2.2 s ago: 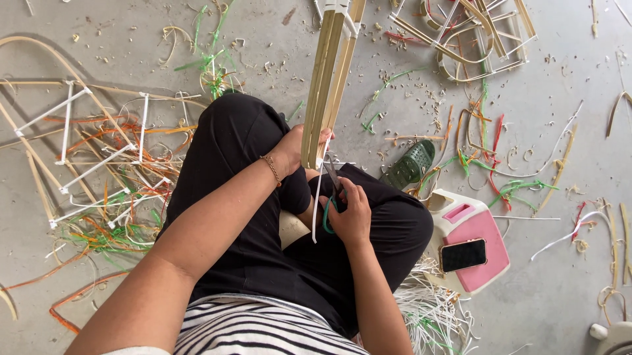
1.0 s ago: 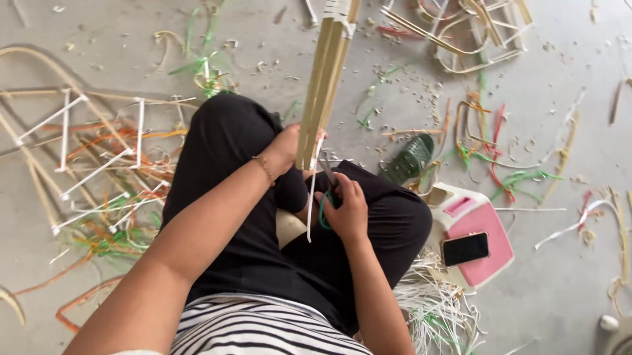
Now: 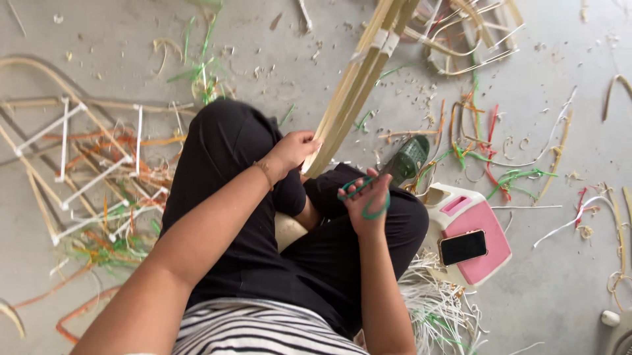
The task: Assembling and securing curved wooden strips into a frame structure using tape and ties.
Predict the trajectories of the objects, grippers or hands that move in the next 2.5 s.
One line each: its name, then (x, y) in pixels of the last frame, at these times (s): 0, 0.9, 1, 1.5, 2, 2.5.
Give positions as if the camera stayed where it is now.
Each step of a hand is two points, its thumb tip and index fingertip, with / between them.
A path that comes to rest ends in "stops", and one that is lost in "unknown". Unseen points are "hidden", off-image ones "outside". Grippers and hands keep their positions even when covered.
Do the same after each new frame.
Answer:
U-shaped wooden strip frame with white crossbars: (359, 87) (408, 177) (414, 168) (407, 169) (409, 196) (382, 222)
green-handled scissors: (373, 189) (510, 298) (450, 290) (399, 286) (427, 297) hidden
left hand: (321, 142)/(324, 148) (325, 163)/(335, 145) (321, 160)/(331, 143) (320, 162)/(329, 145) (331, 182)/(335, 166) (337, 181)/(346, 165)
right hand: (384, 178)/(368, 172) (491, 287)/(493, 273) (437, 279)/(451, 269) (406, 279)/(408, 275) (471, 224)/(471, 206) (441, 249)/(440, 234)

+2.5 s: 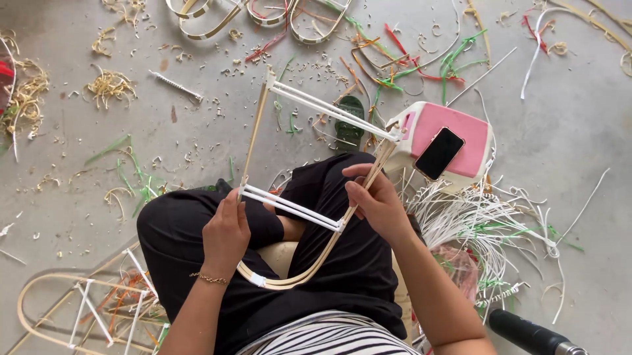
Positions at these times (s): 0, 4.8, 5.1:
U-shaped wooden strip frame with white crossbars: (296, 202) hidden (340, 221)
white tie strip: hidden (198, 222) (57, 234)
left hand: (243, 203)/(239, 187) (183, 225)/(189, 227) (49, 233)/(75, 221)

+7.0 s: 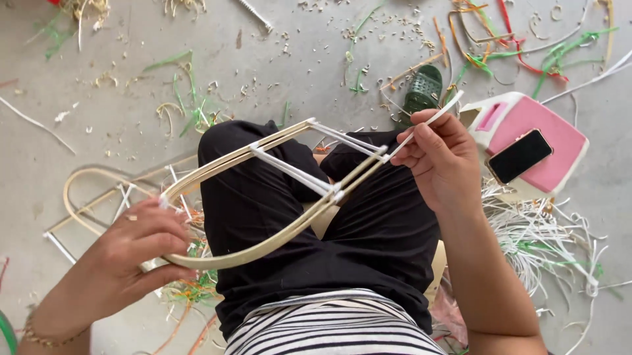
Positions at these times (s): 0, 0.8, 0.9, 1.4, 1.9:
U-shaped wooden strip frame with white crossbars: (276, 192) (303, 167) (301, 169) (298, 168) (279, 173)
white tie strip: (428, 123) (392, 103) (393, 110) (590, 317) (482, 281)
left hand: (187, 278)/(184, 255) (256, 163)/(248, 180) (249, 164)/(240, 182) (222, 174)/(222, 188) (241, 179)/(227, 202)
right hand: (427, 128)/(418, 118) (350, 134)/(341, 131) (365, 131)/(356, 127) outside (316, 182)/(329, 173)

